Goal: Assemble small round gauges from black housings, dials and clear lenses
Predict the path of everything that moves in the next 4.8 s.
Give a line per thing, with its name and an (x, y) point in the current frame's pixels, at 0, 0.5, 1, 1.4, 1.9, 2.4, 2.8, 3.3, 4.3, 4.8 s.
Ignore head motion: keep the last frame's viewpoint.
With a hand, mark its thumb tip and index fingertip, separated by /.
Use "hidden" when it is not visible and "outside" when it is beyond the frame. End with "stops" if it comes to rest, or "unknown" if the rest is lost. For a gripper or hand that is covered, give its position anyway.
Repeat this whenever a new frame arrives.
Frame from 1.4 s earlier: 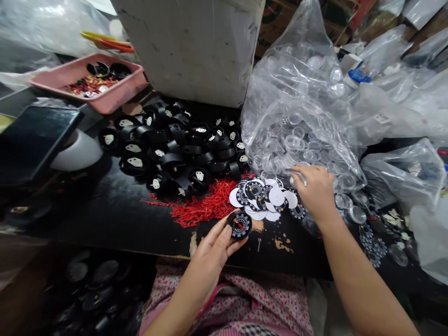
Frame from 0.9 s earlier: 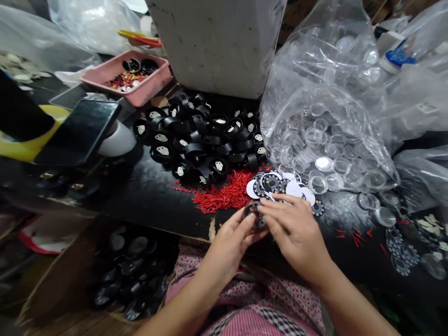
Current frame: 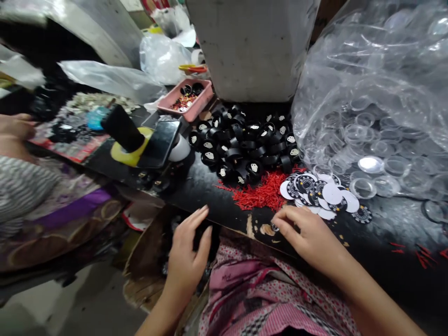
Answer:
black round housing: (242, 177) (253, 192) (281, 219) (279, 212) (289, 215) (293, 221) (275, 226) (269, 215) (282, 209) (283, 219)
round printed dial: hidden hidden (331, 190) (299, 216) (293, 216) (295, 220) (276, 225) (270, 213) (285, 208) hidden
left hand: (209, 229)/(207, 209) (255, 200)/(246, 179) (274, 214)/(279, 202) (268, 201)/(283, 201) (286, 213)/(290, 200) (294, 223)/(295, 208) (278, 227)/(279, 215) (265, 213)/(267, 204) (287, 217)/(285, 203) (283, 228)/(285, 208)
right hand: (275, 218)/(275, 228) (279, 222)/(271, 204) (331, 194)/(336, 180) (303, 220)/(297, 214) (300, 211)/(299, 211) (299, 215)/(305, 215) (291, 218)/(286, 216) (284, 209)/(286, 213) (293, 216)/(292, 224) (293, 223)/(300, 237)

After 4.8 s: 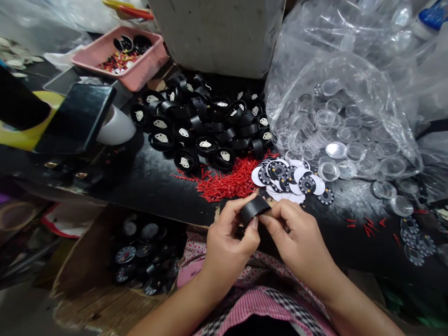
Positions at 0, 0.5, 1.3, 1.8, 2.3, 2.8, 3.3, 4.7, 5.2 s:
black round housing: (254, 210) (260, 201) (270, 208) (269, 208) (263, 200) (264, 213) (268, 220) (178, 245) hidden
round printed dial: hidden hidden (271, 208) (270, 207) (263, 199) (264, 212) hidden hidden hidden
red gauge needle: hidden hidden (272, 209) (270, 209) (263, 200) hidden hidden hidden hidden
clear round lens: hidden hidden (342, 166) (332, 169) (289, 198) (264, 211) (270, 225) hidden hidden
left hand: (254, 219)/(257, 197) (261, 208)/(261, 191) (262, 207)/(266, 193) (263, 207)/(266, 193) (252, 197)/(267, 191) (268, 213)/(267, 192) (276, 224)/(276, 200) (187, 248)/(186, 232) (188, 167)/(181, 143)
right hand: (264, 213)/(271, 228) (269, 205)/(267, 211) (330, 172)/(342, 152) (324, 175)/(328, 159) (286, 204)/(278, 184) (265, 202)/(257, 198) (275, 192)/(277, 213) (260, 202)/(257, 209) (248, 221)/(246, 227)

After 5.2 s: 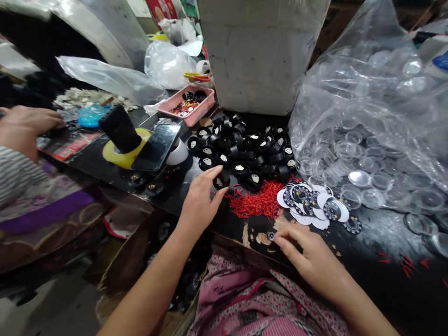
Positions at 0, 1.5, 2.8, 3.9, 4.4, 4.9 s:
black round housing: (221, 179) (282, 222) (260, 231) (257, 218) (277, 222) (276, 226)
round printed dial: hidden (286, 221) (262, 230) (258, 217) (280, 222) (279, 224)
left hand: (229, 186)/(226, 167) (276, 221)/(280, 208) (260, 231)/(261, 219) (263, 220)/(260, 204) (280, 228)/(280, 215) (280, 232)/(279, 217)
right hand: (278, 237)/(275, 244) (294, 217)/(287, 209) (287, 220)/(283, 222) (284, 227)/(286, 235) (287, 227)/(289, 236) (284, 233)/(293, 247)

